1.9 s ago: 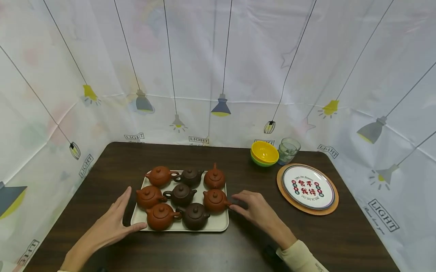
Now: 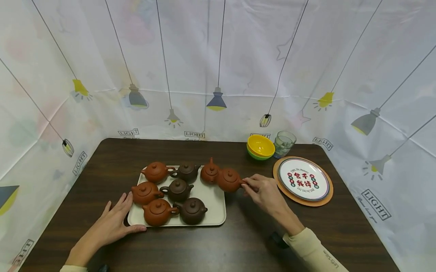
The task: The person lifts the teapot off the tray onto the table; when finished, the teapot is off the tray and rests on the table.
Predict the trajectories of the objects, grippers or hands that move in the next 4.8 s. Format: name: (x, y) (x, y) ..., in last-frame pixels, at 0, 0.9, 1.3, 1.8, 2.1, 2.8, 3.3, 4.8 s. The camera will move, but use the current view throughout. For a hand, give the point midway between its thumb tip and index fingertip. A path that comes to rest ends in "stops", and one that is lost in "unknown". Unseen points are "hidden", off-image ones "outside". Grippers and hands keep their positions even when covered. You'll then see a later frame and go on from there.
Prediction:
small reddish-brown clay teapot: (229, 180) (237, 168) stops
small reddish-brown clay teapot: (210, 173) (210, 173) (210, 173) (210, 173) (210, 173) (210, 173) (210, 174) (253, 159)
right hand: (248, 182) (255, 171) (254, 172) (254, 171) (249, 162) (219, 158) (221, 163) (272, 155)

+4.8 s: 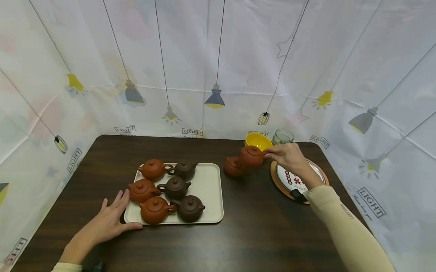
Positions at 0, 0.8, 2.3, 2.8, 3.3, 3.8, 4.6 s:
small reddish-brown clay teapot: (251, 157) (258, 168) stops
small dark brown clay teapot: (185, 169) (185, 169) (185, 169) (184, 170) (185, 171) (191, 170) (201, 169)
right hand: (270, 154) (274, 168) (201, 160) (177, 167) (182, 171) (195, 173) (217, 173)

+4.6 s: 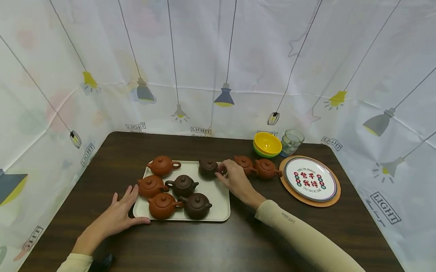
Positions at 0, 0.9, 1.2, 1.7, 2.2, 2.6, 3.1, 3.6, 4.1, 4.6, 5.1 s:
small dark brown clay teapot: (208, 168) (209, 171) (209, 170) (235, 175) (242, 185) stops
right hand: (224, 172) (226, 170) (227, 169) (253, 175) (261, 186) (261, 185) (253, 174) (212, 175) (182, 199) (183, 203) (186, 205)

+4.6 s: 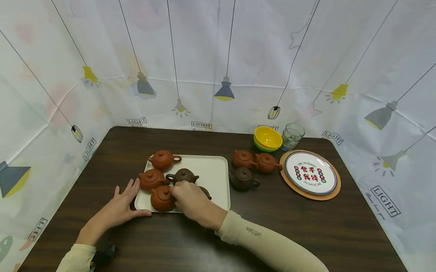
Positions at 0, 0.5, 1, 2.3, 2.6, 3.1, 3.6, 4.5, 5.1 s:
large orange-brown clay teapot: (163, 198) (162, 198) (164, 198) (245, 171) (270, 171) (272, 180) stops
right hand: (184, 196) (187, 199) (192, 200) (264, 175) (289, 177) (290, 185) (288, 183) (191, 193) (197, 213)

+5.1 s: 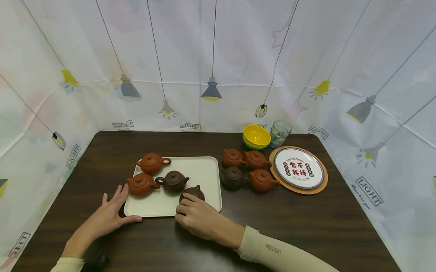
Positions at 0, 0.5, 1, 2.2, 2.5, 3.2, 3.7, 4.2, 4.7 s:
wide dark brown clay teapot: (193, 196) (198, 198) (199, 200) (234, 200) stops
round dark brown clay teapot: (174, 182) (174, 182) (174, 182) (174, 182) (174, 182) (174, 182) (177, 178) (178, 181) (182, 186)
right hand: (188, 215) (211, 210) (219, 198) (255, 198) (255, 199) (203, 187) (163, 181) (170, 191) (186, 201)

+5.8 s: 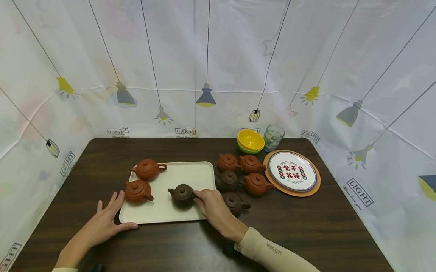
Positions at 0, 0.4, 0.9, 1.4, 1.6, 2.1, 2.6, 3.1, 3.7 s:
round dark brown clay teapot: (183, 196) (183, 193) (224, 184) (244, 206) (240, 213) (230, 228) stops
right hand: (201, 195) (203, 192) (244, 184) (264, 204) (260, 212) (251, 221) (249, 224) (248, 221) (202, 170)

